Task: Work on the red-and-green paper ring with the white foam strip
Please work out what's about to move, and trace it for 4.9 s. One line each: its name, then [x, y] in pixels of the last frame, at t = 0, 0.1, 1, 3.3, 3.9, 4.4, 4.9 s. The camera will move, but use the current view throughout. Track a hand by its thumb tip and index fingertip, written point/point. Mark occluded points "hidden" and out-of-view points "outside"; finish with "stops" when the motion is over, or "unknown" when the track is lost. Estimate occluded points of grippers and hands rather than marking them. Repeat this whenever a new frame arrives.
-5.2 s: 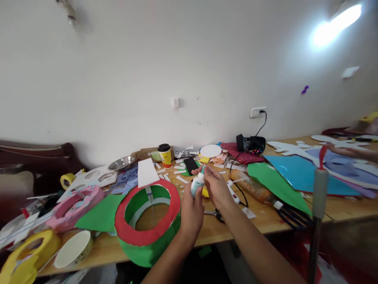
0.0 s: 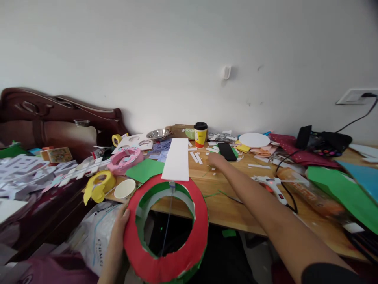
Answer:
red-and-green paper ring with white foam strip: [167, 225] [167, 223] [179, 216] [185, 226] [178, 209] [179, 202] [179, 201]
small white foam piece: hidden hidden [179, 127] [201, 90] [216, 179] stops
left hand: [128, 205]/[131, 197] [131, 204]/[132, 196] [136, 208]/[139, 198] [135, 239]/[134, 215] [141, 209]/[142, 202] [148, 198]/[144, 187] [147, 157]/[148, 155]
right hand: [204, 160]/[206, 156] [202, 156]/[204, 153] [184, 129]/[179, 126] [212, 88]/[212, 85] [222, 176]/[221, 174] [232, 196]/[228, 196] [235, 177]/[232, 174]

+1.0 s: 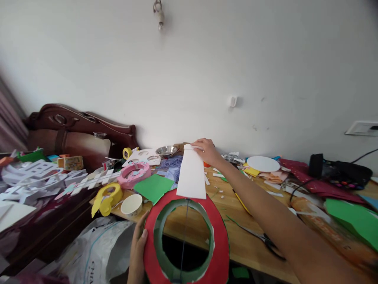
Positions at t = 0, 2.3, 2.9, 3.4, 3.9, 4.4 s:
red-and-green paper ring with white foam strip: [187, 239] [194, 251] [185, 231] [187, 223] [187, 222] [185, 226]
small white foam piece: [191, 147] [215, 121] [226, 202] stops
yellow utility knife: [242, 203] [242, 203] [242, 203] [242, 203] [242, 199] [209, 165]
left hand: [146, 224]/[148, 213] [143, 258]/[142, 231] [149, 225]/[149, 218] [158, 214]/[154, 203] [160, 172]/[160, 170] [182, 152]/[183, 155]
right hand: [195, 149]/[190, 145] [223, 119]/[223, 116] [232, 200]/[230, 197] [243, 224]/[239, 223] [245, 202]/[243, 199] [210, 171]/[202, 159]

